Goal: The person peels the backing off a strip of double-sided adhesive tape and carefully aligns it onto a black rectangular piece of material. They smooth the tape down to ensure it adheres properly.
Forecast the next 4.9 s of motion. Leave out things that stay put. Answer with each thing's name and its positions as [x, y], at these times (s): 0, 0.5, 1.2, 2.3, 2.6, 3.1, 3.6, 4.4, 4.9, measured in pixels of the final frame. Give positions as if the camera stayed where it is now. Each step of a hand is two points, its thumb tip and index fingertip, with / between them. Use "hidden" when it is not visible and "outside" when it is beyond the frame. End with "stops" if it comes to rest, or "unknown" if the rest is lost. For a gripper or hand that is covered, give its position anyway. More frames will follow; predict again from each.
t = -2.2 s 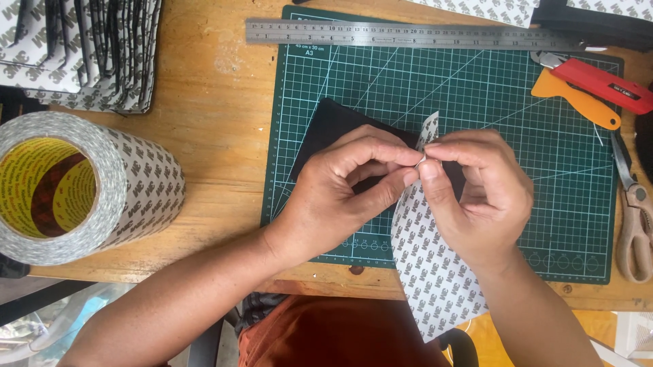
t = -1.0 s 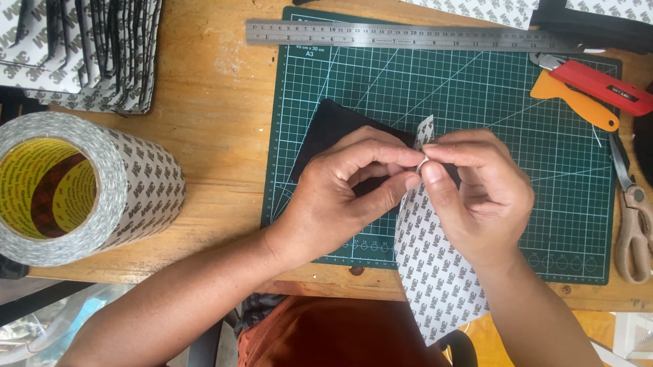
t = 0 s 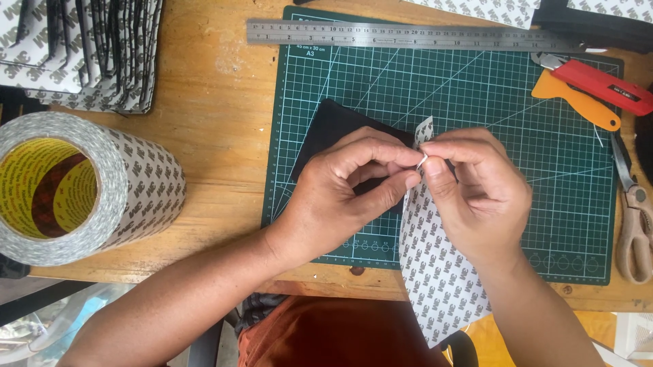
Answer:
left hand: [413, 183]/[421, 162] [410, 182]/[412, 165] [406, 171]/[405, 169] [403, 159]/[401, 172] [405, 161]/[399, 175] [400, 162]/[402, 173] [407, 183]/[409, 168] [411, 181]/[413, 164] [413, 189]/[418, 169]
right hand: [427, 161]/[428, 150] [421, 163]/[422, 151] [416, 170]/[416, 155] [409, 170]/[410, 157] [407, 170]/[409, 157] [411, 167]/[416, 156] [417, 167]/[437, 146] [431, 171]/[419, 160] [427, 173]/[417, 166]

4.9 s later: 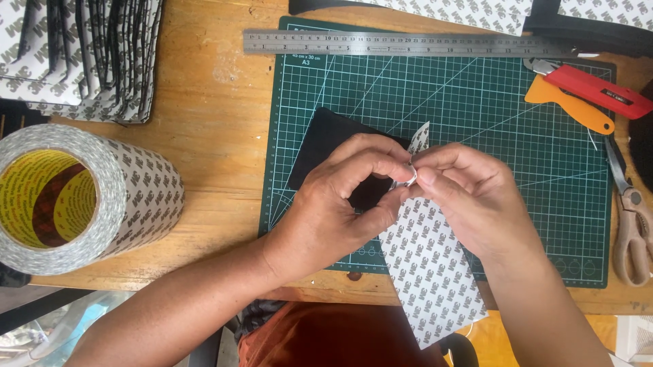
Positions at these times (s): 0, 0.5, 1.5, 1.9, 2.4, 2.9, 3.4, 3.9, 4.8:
white 3M-printed adhesive tape strip: [422, 245] [422, 245] [420, 247] [419, 247] [418, 247] [419, 244] [397, 230] [427, 234] [472, 238]
left hand: [408, 195]/[411, 176] [409, 193]/[410, 177] [407, 193]/[409, 180] [410, 192]/[409, 175] [408, 190]/[411, 173] [407, 193]/[402, 161] [361, 143]/[357, 113] [337, 126]/[356, 107] [389, 181]/[392, 179]
right hand: [422, 179]/[412, 171] [428, 175]/[416, 173] [427, 178]/[412, 168] [422, 184]/[412, 171] [416, 185]/[415, 170] [410, 188]/[411, 170] [453, 148]/[479, 99] [458, 152]/[493, 109] [446, 201]/[431, 171]

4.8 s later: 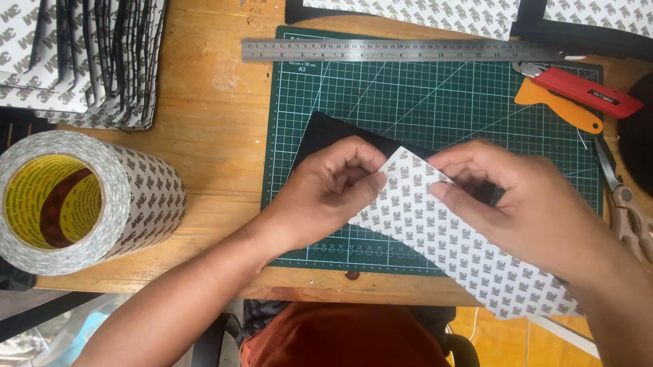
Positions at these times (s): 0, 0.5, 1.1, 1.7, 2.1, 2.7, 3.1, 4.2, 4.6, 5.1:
white 3M-printed adhesive tape strip: [464, 234] [441, 217] [440, 218] [437, 218] [437, 219] [435, 219] [435, 219] [435, 218] [435, 218] [435, 207]
left hand: [384, 181]/[386, 179] [391, 174]/[401, 165] [393, 180]/[407, 166] [394, 181]/[408, 166] [393, 180]/[407, 169] [394, 181]/[408, 168] [394, 181]/[408, 166] [394, 182]/[408, 167] [393, 181]/[408, 168] [382, 170]/[397, 151]
right hand: [440, 200]/[425, 171] [415, 183]/[419, 145] [404, 168]/[406, 163] [403, 167]/[402, 167] [404, 167]/[400, 167] [402, 168]/[403, 170] [406, 169]/[406, 176] [404, 166]/[403, 168] [401, 167]/[401, 171] [418, 169]/[441, 134]

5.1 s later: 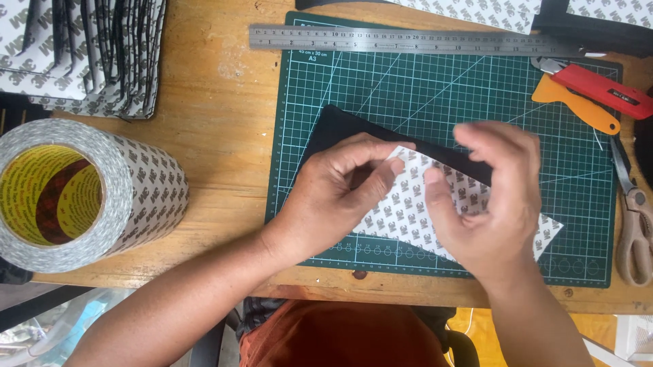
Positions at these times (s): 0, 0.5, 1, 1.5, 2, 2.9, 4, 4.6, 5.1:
white 3M-printed adhesive tape strip: [452, 209] [469, 192] [449, 227] [432, 172] [419, 202] [417, 244] [431, 250] [424, 242] [424, 241]
left hand: [397, 168]/[414, 149] [390, 166]/[398, 132] [396, 175]/[403, 136] [394, 186]/[399, 178] [415, 125]/[420, 101] [428, 167]/[440, 134] [413, 142]/[423, 142] [419, 155]/[424, 146] [429, 167]/[433, 150]
right hand: [434, 168]/[462, 132] [502, 178]/[499, 145] [467, 222]/[456, 162] [508, 118]/[520, 72] [466, 107]/[494, 62] [437, 149]/[444, 111] [429, 152]/[436, 118] [430, 149]/[445, 139] [439, 150]/[454, 141]

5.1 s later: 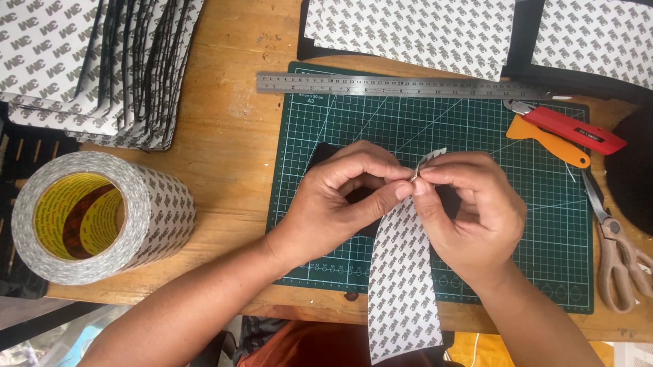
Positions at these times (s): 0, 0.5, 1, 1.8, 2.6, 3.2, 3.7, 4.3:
left hand: [405, 195]/[408, 181] [413, 202]/[413, 186] [411, 203]/[410, 195] [411, 206]/[409, 194] [412, 206]/[413, 191] stops
right hand: [416, 181]/[428, 174] [428, 185]/[431, 176] [426, 195]/[431, 180] [426, 195]/[427, 182] [425, 198]/[425, 182] [422, 198]/[424, 181] [425, 201]/[426, 180] [427, 196]/[425, 179]

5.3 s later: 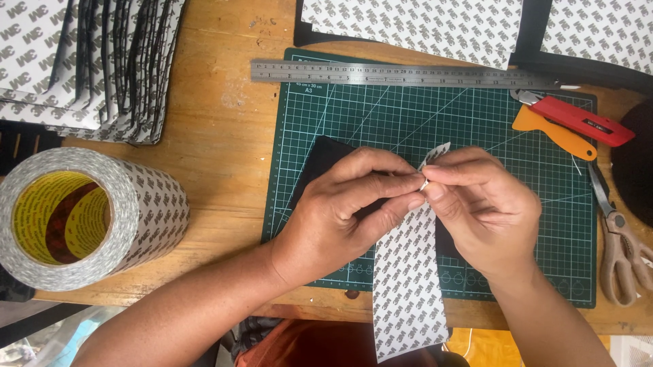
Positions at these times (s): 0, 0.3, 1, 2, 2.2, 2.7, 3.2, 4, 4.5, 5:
white 3M-printed adhesive tape strip: [407, 259] [409, 257] [411, 259] [415, 260] [420, 263] [423, 266] [426, 266] [430, 266] stops
left hand: [417, 206]/[422, 182] [417, 203]/[422, 179] [414, 199]/[425, 180] [408, 192]/[412, 184] [406, 185]/[401, 190] [403, 183]/[400, 189] [401, 182]/[404, 186] [403, 184]/[403, 186] [403, 183]/[408, 189] [407, 196]/[412, 182]
right hand: [429, 191]/[431, 175] [428, 191]/[430, 175] [430, 192]/[429, 176] [417, 192]/[424, 176] [408, 198]/[418, 180] [407, 198]/[418, 180] [410, 199]/[418, 181] [409, 197]/[418, 182] [413, 195]/[419, 182] [417, 190]/[429, 174]

